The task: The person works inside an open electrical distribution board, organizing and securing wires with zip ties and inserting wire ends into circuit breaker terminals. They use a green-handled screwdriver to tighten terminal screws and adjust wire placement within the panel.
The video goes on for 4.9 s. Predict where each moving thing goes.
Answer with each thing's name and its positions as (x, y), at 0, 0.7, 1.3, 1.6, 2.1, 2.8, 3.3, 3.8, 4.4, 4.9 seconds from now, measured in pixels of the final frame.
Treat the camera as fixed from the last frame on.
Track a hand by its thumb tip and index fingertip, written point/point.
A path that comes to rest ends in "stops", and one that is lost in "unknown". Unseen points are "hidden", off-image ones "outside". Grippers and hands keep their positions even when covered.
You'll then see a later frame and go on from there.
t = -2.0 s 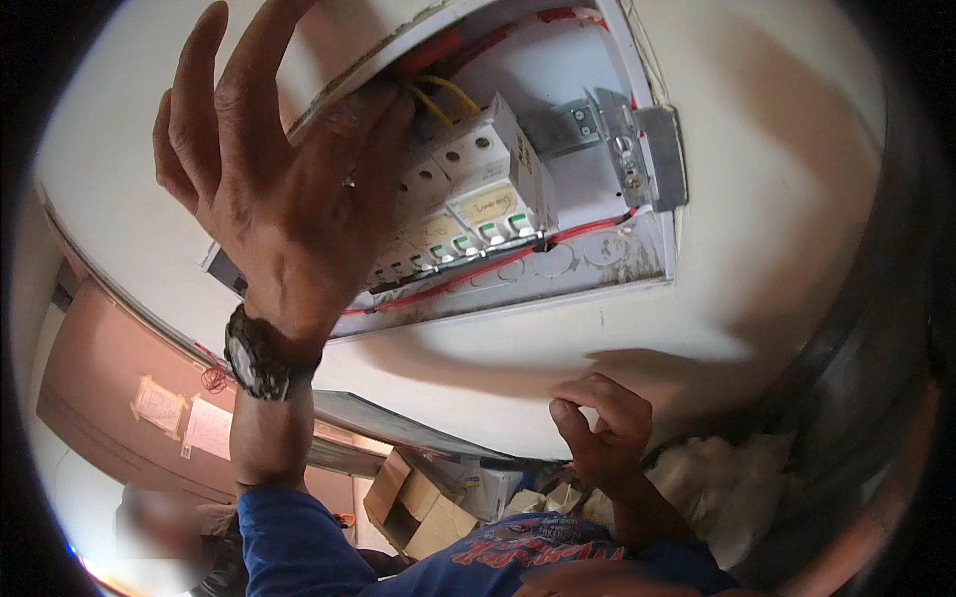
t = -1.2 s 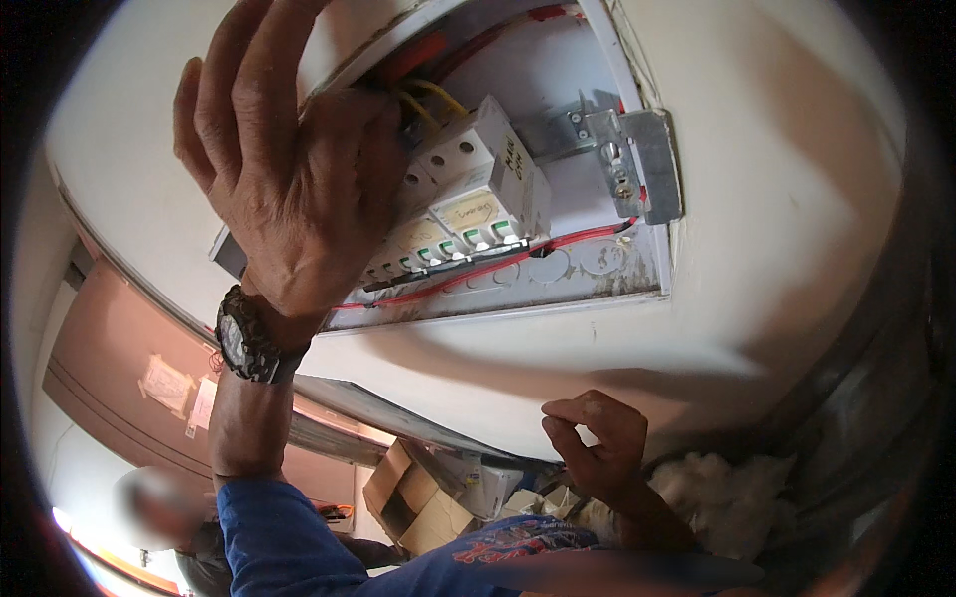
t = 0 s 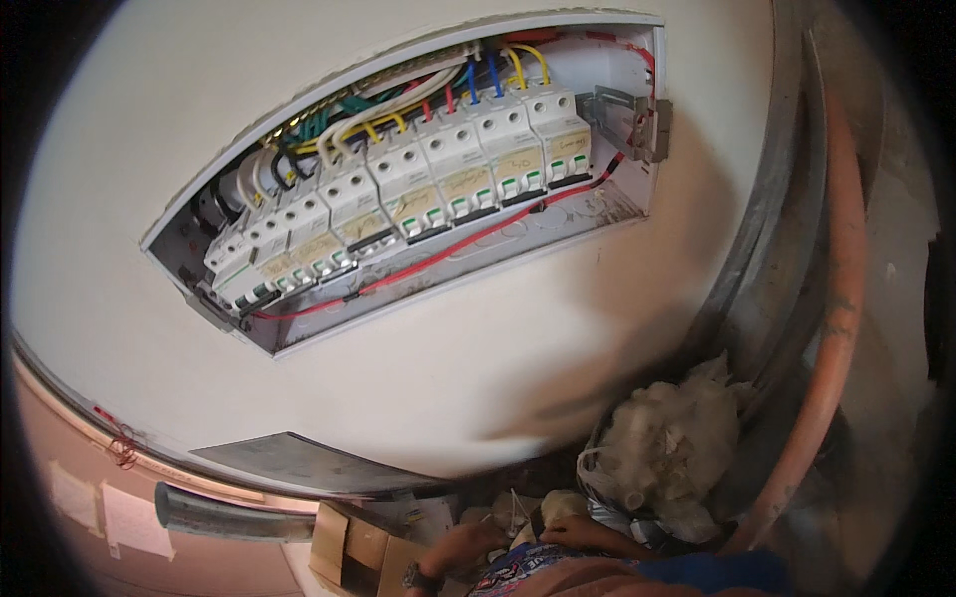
green-handled pliers: hidden hidden hidden hidden hidden hidden hidden hidden (619, 555) (539, 515)
left hand: (502, 543)/(501, 535) (507, 552)/(502, 555) (495, 568)/(492, 572) (481, 579)/(478, 582) (469, 544)/(471, 544) (585, 571)/(587, 563) (596, 567)/(598, 558) (605, 565)/(608, 556) (613, 566)/(640, 530) (514, 558)/(523, 506)
right hand: (541, 535)/(543, 532) (581, 561)/(592, 562) (605, 575)/(617, 577) (612, 582)/(624, 583) (618, 587)/(631, 588) (620, 586)/(634, 584) (624, 582)/(638, 579) (629, 584)/(644, 579) (641, 562)/(648, 560) (597, 475)/(592, 481)

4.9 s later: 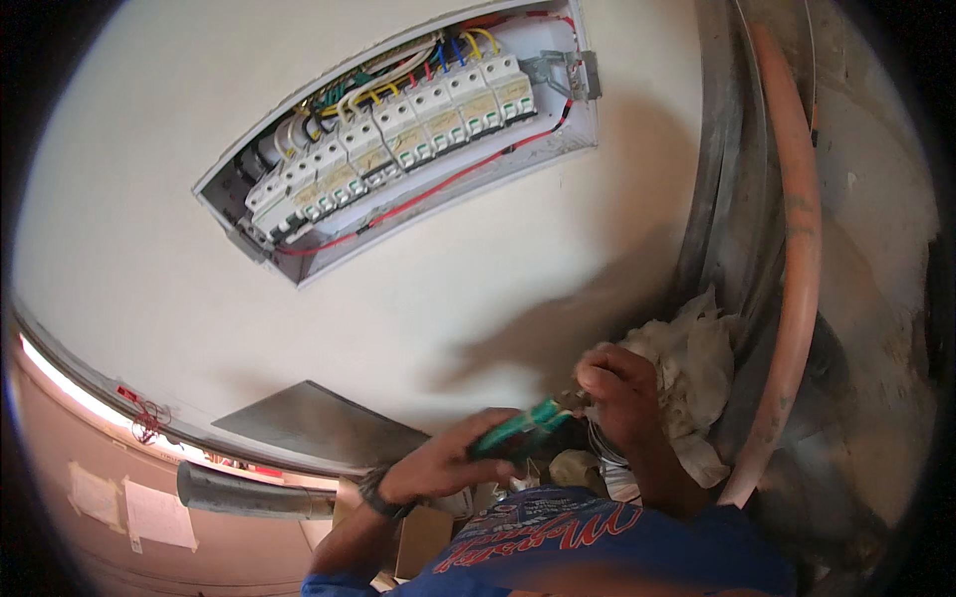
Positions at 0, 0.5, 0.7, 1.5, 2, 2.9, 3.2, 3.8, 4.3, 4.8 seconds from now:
green-handled pliers: (535, 422) (464, 277) (462, 226) (381, 106) (392, 95) (398, 88) (395, 88) (391, 81) (403, 64) (420, 47)
left hand: (515, 471)/(521, 421) (453, 385)/(461, 353) (467, 361)/(468, 291) (290, 222)/(341, 100) (325, 167)/(356, 88) (348, 153)/(359, 85) (343, 150)/(356, 91) (325, 128)/(326, 84) (326, 109)/(337, 66) (325, 84)/(342, 71)
right hand: (583, 375)/(580, 385) (491, 204)/(469, 194) (496, 181)/(485, 134) (488, 108)/(486, 48) (487, 115)/(477, 52) (515, 131)/(479, 53) (498, 133)/(477, 55) (462, 119)/(470, 46) (463, 71)/(479, 40) (463, 44)/(463, 37)

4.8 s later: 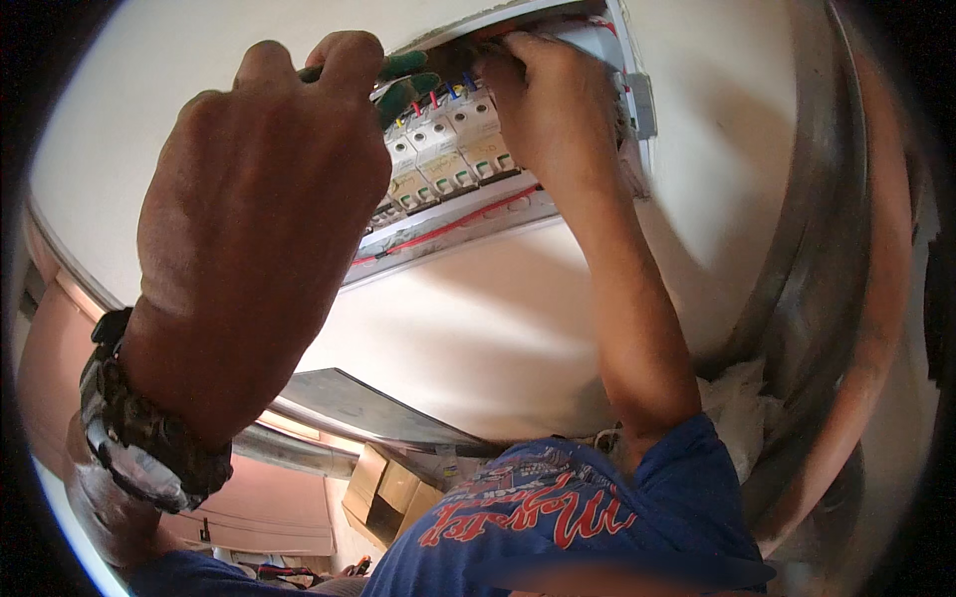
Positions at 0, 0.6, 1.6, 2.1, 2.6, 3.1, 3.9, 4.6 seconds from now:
left hand: (292, 142)/(304, 127) (300, 127)/(303, 111) (289, 125)/(293, 113) (287, 129)/(293, 112) (268, 125)/(285, 104) (276, 127)/(285, 105) (267, 138)/(275, 124) (266, 135)/(274, 123)
right hand: (485, 58)/(489, 46) (494, 52)/(499, 42) (487, 55)/(491, 57) (488, 58)/(491, 58) (508, 73)/(504, 77) (515, 67)/(507, 74) (514, 67)/(508, 77) (502, 66)/(503, 72)

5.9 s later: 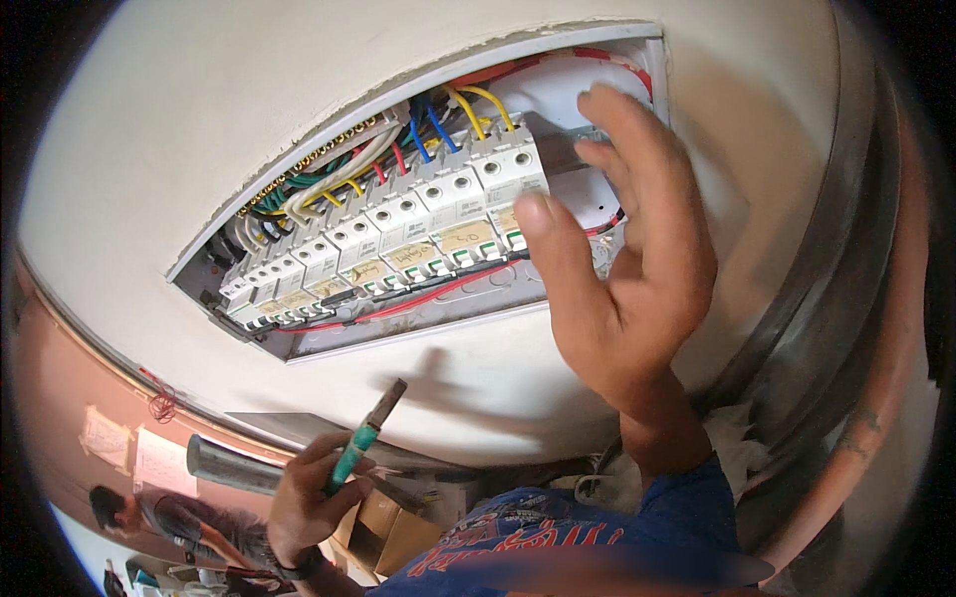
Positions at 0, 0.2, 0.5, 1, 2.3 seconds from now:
green-handled pliers: (361, 439) (406, 444) (413, 462) (426, 480) (463, 506)
left hand: (369, 488)/(366, 465) (401, 488)/(399, 472) (410, 500)/(409, 487) (420, 512)/(423, 502) (456, 537)/(458, 526)
right hand: (541, 200)/(593, 104) (500, 145)/(531, 93) (504, 112)/(524, 98) (515, 81)/(532, 90) (564, 98)/(566, 79)

